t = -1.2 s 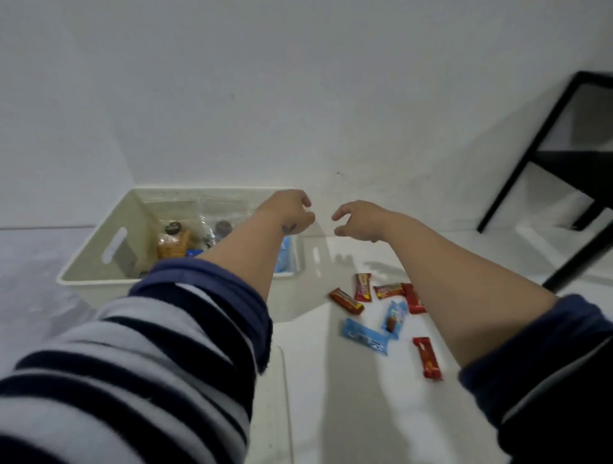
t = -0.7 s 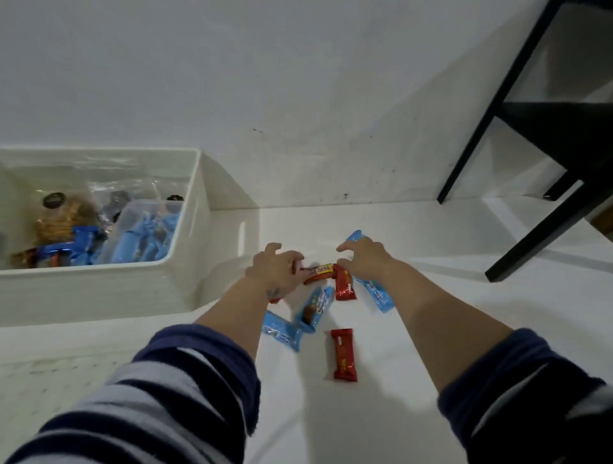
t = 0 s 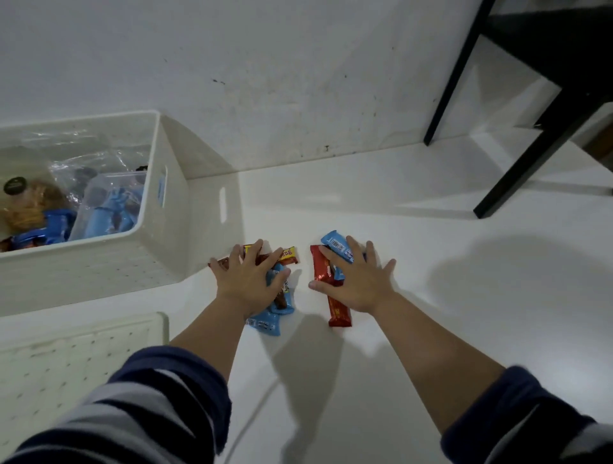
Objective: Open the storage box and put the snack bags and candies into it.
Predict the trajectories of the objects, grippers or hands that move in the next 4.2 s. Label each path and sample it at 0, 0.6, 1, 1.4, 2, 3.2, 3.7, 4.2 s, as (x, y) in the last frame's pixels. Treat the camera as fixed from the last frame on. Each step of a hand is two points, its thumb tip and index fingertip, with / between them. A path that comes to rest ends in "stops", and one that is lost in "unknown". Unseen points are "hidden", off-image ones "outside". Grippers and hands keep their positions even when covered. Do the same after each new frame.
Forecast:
bunch of mostly blue wrapped candies: (272, 295) (268, 318) (263, 299) (260, 297) (209, 253) outside stops
bunch of red and blue wrapped candies: (333, 274) (324, 290) (323, 285) (318, 274) (286, 217) outside stops
red and yellow wrapped candy: (281, 256) (280, 298) (275, 285) (274, 285) (265, 297) (265, 297) (265, 297) (251, 278)
left hand: (287, 270)/(281, 245) (279, 315)/(267, 303) (270, 300)/(264, 300) (270, 299)/(264, 295) (230, 246)/(219, 243) outside (21, 245)/(25, 201) (27, 248)/(26, 202)
right hand: (311, 283)/(322, 246) (312, 314)/(319, 299) (320, 301)/(322, 288) (316, 286)/(316, 269) (279, 231)/(281, 217) (31, 195)/(50, 185) (216, 265)/(234, 249) (254, 298)/(250, 278)

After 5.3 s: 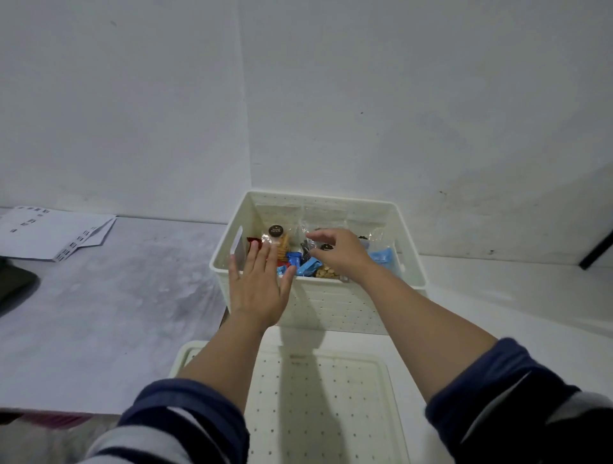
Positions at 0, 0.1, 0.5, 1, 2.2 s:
cream perforated storage box lid: (287, 411) (287, 411) (287, 411) (286, 444) (323, 250)
left hand: (292, 264)/(273, 241) (289, 265)/(274, 243) (251, 346)/(238, 314) outside/(162, 420) (265, 256)/(238, 239)
right hand: (310, 251)/(307, 234) (317, 255)/(311, 238) (355, 348)/(346, 327) outside/(393, 445) (379, 257)/(413, 240)

